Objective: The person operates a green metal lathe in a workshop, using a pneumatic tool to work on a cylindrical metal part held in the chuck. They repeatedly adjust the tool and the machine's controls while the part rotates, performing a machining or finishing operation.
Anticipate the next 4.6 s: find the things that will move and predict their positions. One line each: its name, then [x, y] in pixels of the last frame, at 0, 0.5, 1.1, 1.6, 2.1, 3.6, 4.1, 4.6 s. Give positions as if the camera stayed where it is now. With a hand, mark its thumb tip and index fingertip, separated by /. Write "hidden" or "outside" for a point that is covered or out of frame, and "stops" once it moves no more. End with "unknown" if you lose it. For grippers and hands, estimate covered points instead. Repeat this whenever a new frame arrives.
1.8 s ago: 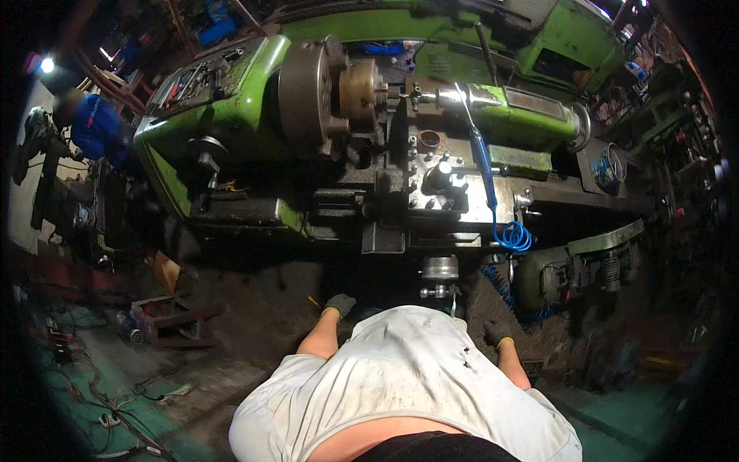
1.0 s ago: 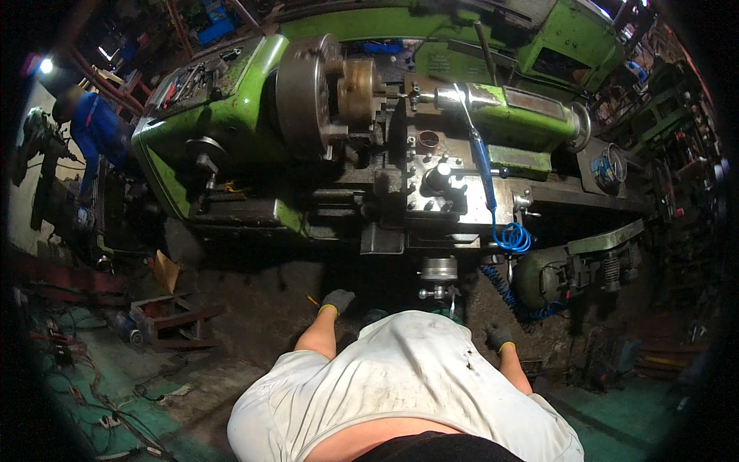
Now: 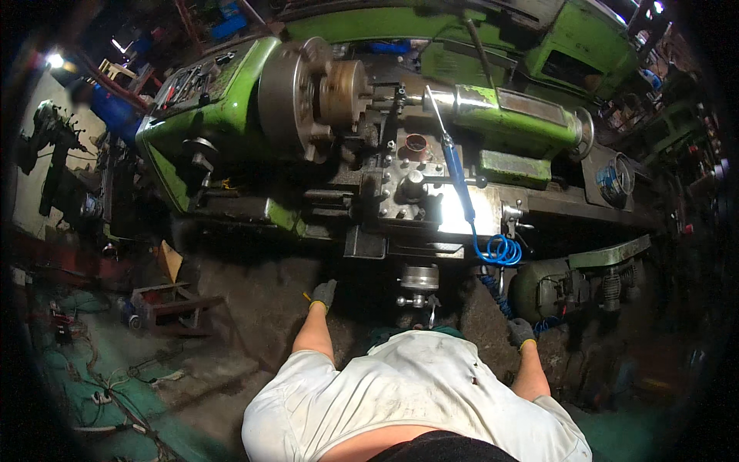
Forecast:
blue air blow gun with coiled hose: [454, 165] [454, 165] [454, 165] [454, 163] [528, 149] [493, 304] [473, 105] [425, 92]
bent metal control lever with black knob: hidden [300, 227] [297, 227] [293, 228] [306, 242] stops
left hand: [331, 285]/[333, 280] [312, 246]/[310, 244] [306, 242]/[301, 245] [299, 231]/[300, 231] [334, 264]/[325, 263] [403, 182]/[406, 175] [420, 179]/[412, 167] [424, 182]/[417, 168]
right hand: [508, 324]/[509, 325] [491, 350]/[494, 351] [526, 315]/[533, 309] [446, 205]/[469, 161] [507, 168]/[522, 136] [493, 315]/[494, 301] [471, 115]/[461, 108] [425, 107]/[419, 101]

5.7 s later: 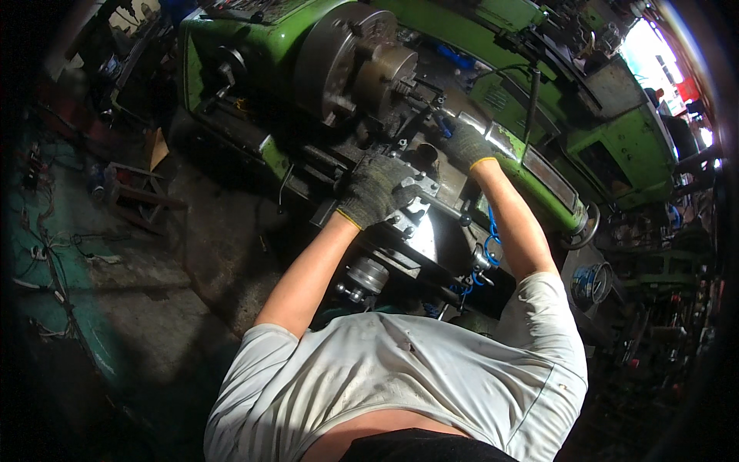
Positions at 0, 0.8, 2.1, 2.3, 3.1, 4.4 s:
blue air blow gun with coiled hose: [442, 125] [430, 136] [446, 131] [442, 129] [434, 129] [434, 130]

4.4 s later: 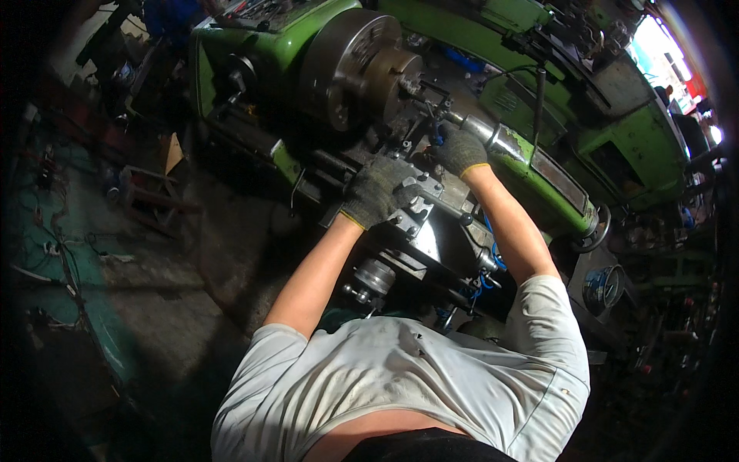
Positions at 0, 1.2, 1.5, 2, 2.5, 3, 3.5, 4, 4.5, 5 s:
blue air blow gun with coiled hose: [438, 132] [437, 132] [436, 132] [437, 135] [439, 133] [442, 138] [443, 129] [443, 137] [455, 122] [462, 126]
left hand: [416, 190]/[413, 173] [419, 189]/[414, 173] [418, 189]/[413, 173] [417, 190]/[415, 172] [418, 192]/[414, 174] [417, 191]/[414, 172] [417, 192]/[413, 173] [415, 192]/[412, 174] [412, 187]/[409, 170] [322, 209]/[312, 200]
right hand: [434, 144]/[443, 134] [435, 143]/[443, 133] [433, 143]/[443, 131] [432, 146]/[442, 133] [427, 149]/[442, 127] [436, 147]/[444, 130] [434, 140]/[445, 125] [435, 147]/[444, 129] [442, 125]/[446, 130] [447, 128]/[449, 132]

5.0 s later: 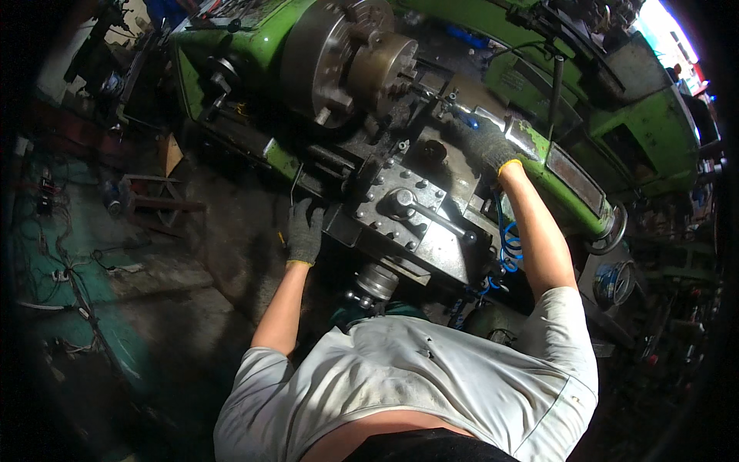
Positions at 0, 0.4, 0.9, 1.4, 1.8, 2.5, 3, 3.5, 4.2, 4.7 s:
blue air blow gun with coiled hose: [469, 120] [453, 135] [509, 220] [454, 208] stops
bent metal control lever with black knob: [293, 188] [293, 187] [298, 183] [287, 163] [294, 166] [296, 163] [294, 159] [292, 170] [299, 174] [299, 174]
left hand: [320, 211]/[310, 201] [313, 228]/[302, 218] [300, 202]/[302, 209] [291, 167]/[278, 161] [306, 177]/[292, 168] [313, 181]/[303, 166] [405, 150]/[412, 134] [296, 197]/[295, 184] [423, 157]/[433, 132] [435, 156]/[444, 135]
right hand: [451, 123]/[455, 125] [450, 145]/[462, 125] [494, 235]/[527, 214] [421, 254]/[489, 193] [432, 268]/[495, 201] [482, 184]/[494, 170] [439, 174]/[458, 158] [447, 174]/[459, 159] [456, 168]/[457, 162] [455, 170]/[455, 159]

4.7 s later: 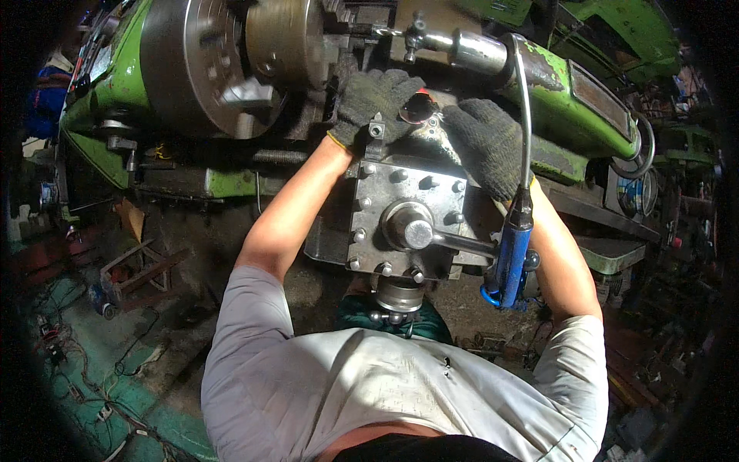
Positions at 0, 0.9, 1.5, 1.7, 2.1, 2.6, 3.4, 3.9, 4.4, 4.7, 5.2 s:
bent metal control lever with black knob: [257, 194] [257, 194] [263, 198] [263, 198] [261, 197] [246, 191] [240, 199] [233, 200] [234, 201] [234, 201] [242, 192]
thin wire-handled oil brush: [436, 117] [465, 55] [400, 37] [392, 40] [395, 35] [406, 19] [383, 29] [373, 32] [383, 32] [391, 33] [482, 70]
left hand: [416, 115]/[418, 83] [346, 136]/[329, 119] [271, 213]/[262, 215] [270, 214]/[264, 217] [272, 217]/[269, 216] [257, 196]/[242, 186] [269, 221]/[254, 218] [286, 204]/[271, 193] [362, 136]/[354, 111] [406, 120]/[400, 87] [268, 201]/[251, 192]
right hand: [456, 131]/[451, 117] [477, 61]/[472, 64] [422, 64]/[423, 43] [423, 75]/[413, 56] [416, 56]/[415, 40] [424, 20]/[435, 16] [416, 52]/[410, 40] [399, 66]/[389, 50] [409, 75]/[408, 60] [412, 66]/[415, 51] [517, 89]/[518, 88]

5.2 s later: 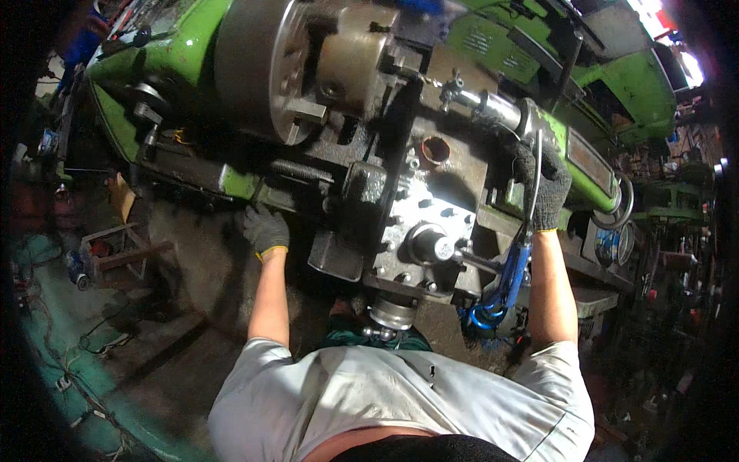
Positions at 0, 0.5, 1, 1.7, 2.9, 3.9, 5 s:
small red oil cup: [434, 151] [434, 151] [434, 151] [433, 143] [425, 118] [416, 105] [415, 97]
bent metal control lever with black knob: [255, 195] [263, 211] stops
thin wire-handled oil brush: [499, 128] [475, 150] [475, 139] [455, 150] [466, 103] [421, 83] [424, 82]
left hand: [275, 210]/[260, 197] [271, 239]/[267, 229] [398, 164]/[399, 130] [428, 150]/[431, 123] [430, 137]/[416, 105] [431, 124]/[420, 102] [422, 110]/[412, 99]
right hand: [524, 147]/[524, 147] [489, 161]/[489, 160] [487, 153]/[491, 148] [465, 163]/[463, 153] [491, 111]/[486, 116] [435, 112]/[430, 101] [437, 111]/[437, 106]

